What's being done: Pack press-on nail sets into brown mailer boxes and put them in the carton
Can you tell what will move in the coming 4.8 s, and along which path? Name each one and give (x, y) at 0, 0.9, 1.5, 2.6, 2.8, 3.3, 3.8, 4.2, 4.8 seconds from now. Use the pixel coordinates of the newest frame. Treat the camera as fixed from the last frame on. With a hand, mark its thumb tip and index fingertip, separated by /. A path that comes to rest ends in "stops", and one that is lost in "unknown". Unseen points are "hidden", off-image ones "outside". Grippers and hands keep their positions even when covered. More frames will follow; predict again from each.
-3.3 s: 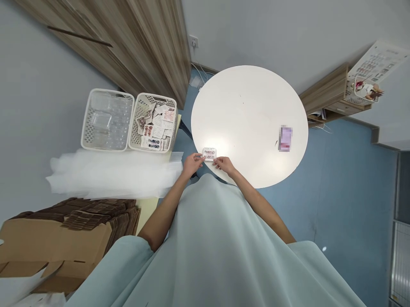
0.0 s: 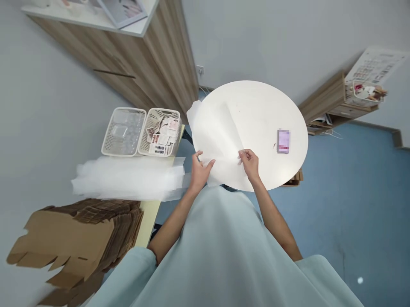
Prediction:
clear plastic case of press-on nails: (207, 157) (207, 157) (218, 157) (241, 166) stops
white foam wrapping sheet: (217, 143) (241, 152) (243, 156) (246, 153) (246, 153) (246, 154) (240, 155) stops
right hand: (240, 150)/(240, 154) (258, 162)/(257, 166) (257, 164)/(259, 163) (257, 176)/(257, 180) (257, 176)/(257, 180) (257, 174)/(256, 177) (237, 172)/(236, 173) (234, 173)/(234, 174) (244, 167)/(245, 168)

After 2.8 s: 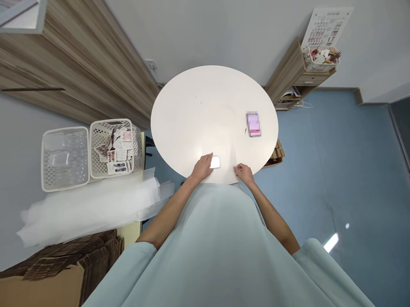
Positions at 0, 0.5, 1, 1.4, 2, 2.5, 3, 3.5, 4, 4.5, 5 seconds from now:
white foam wrapping sheet: (218, 147) (218, 147) (212, 150) (211, 149) (210, 148) (211, 148) (213, 151) (213, 156) (209, 148) (211, 150) (210, 156)
left hand: (212, 169)/(214, 153) (213, 169)/(216, 155) (208, 160)/(207, 162) (208, 162)/(207, 165) (205, 165)/(205, 166) (208, 165)/(209, 160) (211, 175)/(218, 163) (211, 172)/(217, 162) (207, 159)/(206, 156) (207, 156)/(206, 145) (212, 168)/(214, 159)
right hand: (235, 167)/(236, 171) (234, 165)/(234, 168) (212, 169)/(212, 170) (210, 171)/(210, 172) (219, 161)/(221, 162) (216, 164)/(219, 167) (220, 164)/(222, 168) (224, 169)/(216, 163) (217, 156)/(217, 155) (216, 154)/(215, 147) (216, 170)/(212, 160)

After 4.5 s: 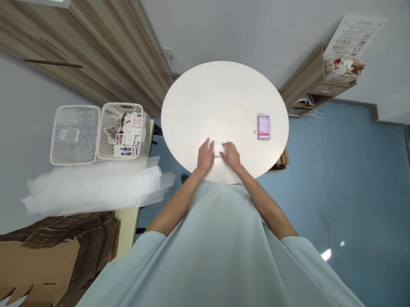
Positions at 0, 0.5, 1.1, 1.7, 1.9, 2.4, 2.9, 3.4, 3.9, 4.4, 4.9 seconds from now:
white foam wrapping sheet: (218, 147) (216, 153) (215, 149) (216, 148) (216, 150) (215, 156) (215, 150) (209, 151) (186, 153) stops
left hand: (213, 153)/(213, 141) (216, 166)/(219, 157) (213, 157)/(210, 160) (212, 154)/(215, 146) (213, 158)/(217, 150) (215, 165)/(214, 157) (214, 152)/(210, 152) (207, 156)/(203, 150) (182, 160)/(180, 153) (164, 179)/(167, 172) (71, 245)/(78, 232)
right hand: (222, 152)/(222, 145) (220, 168)/(217, 158) (221, 156)/(222, 158) (220, 154)/(217, 147) (219, 161)/(216, 152) (219, 165)/(216, 159) (222, 149)/(220, 143) (214, 159)/(213, 153) (188, 164)/(187, 157) (183, 173)/(181, 168) (112, 213)/(116, 211)

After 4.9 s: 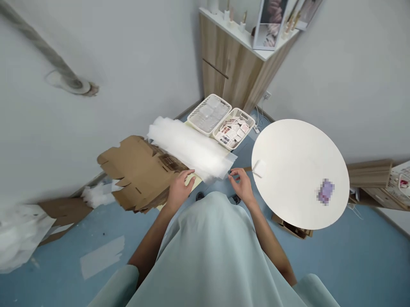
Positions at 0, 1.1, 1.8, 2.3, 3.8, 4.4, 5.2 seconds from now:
brown cardboard mailer box: (136, 172) (137, 170) (191, 156) (293, 177) (290, 182) stops
left hand: (194, 176)/(195, 171) (158, 186)/(164, 185) (185, 188)/(199, 177) (289, 187)/(305, 188) (272, 185)/(275, 186) (276, 182)/(280, 180) (281, 182)/(279, 179)
right hand: (230, 176)/(230, 176) (178, 188)/(178, 187) (217, 169)/(232, 155) (317, 190)/(321, 187) (286, 196)/(300, 184) (286, 197)/(299, 185) (283, 196)/(297, 182)

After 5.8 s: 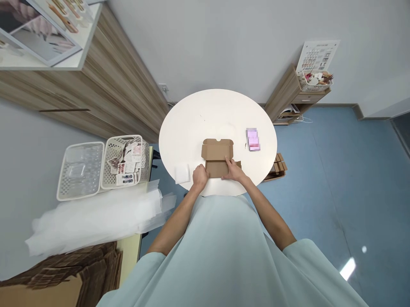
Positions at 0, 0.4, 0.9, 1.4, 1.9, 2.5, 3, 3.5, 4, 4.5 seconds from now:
white foam wrapping sheet: (183, 174) (183, 174) (183, 174) (183, 174) (183, 174) (182, 172) (190, 171) (217, 169) stops
left hand: (205, 172)/(205, 171) (205, 171)/(205, 171) (205, 171)/(206, 171) (206, 172)/(207, 171) (206, 170)/(205, 171) (187, 175)/(176, 176) (188, 174)/(183, 172) (213, 167)/(212, 162) (215, 167)/(214, 167) (215, 173)/(217, 168)
right hand: (222, 179)/(224, 157) (241, 169)/(243, 168) (232, 169)/(233, 171) (231, 168)/(230, 170) (231, 167)/(233, 170) (233, 171)/(234, 175) (231, 168)/(231, 171) (221, 168)/(221, 159) (224, 168)/(223, 166) (224, 170)/(222, 166)

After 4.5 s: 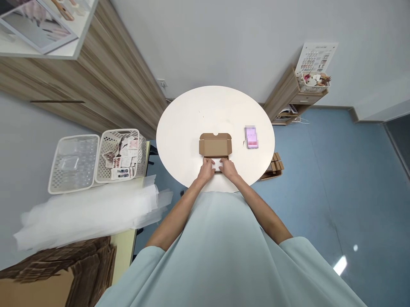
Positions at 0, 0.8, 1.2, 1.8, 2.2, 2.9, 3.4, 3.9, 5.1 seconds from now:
brown cardboard mailer box: (215, 153) (215, 154) (216, 153) (218, 157) (218, 159) (218, 163) stops
left hand: (213, 170)/(214, 165) (203, 149)/(195, 141) (206, 147)/(198, 138) (207, 159)/(205, 147) (205, 169)/(206, 158) (208, 176)/(207, 167) (206, 174)/(205, 165) (207, 169)/(204, 164) (206, 164)/(207, 163)
right hand: (222, 167)/(219, 162) (228, 146)/(232, 139) (226, 144)/(233, 135) (231, 157)/(229, 148) (232, 168)/(232, 158) (229, 174)/(226, 170) (232, 173)/(229, 169) (230, 168)/(229, 167) (232, 161)/(229, 161)

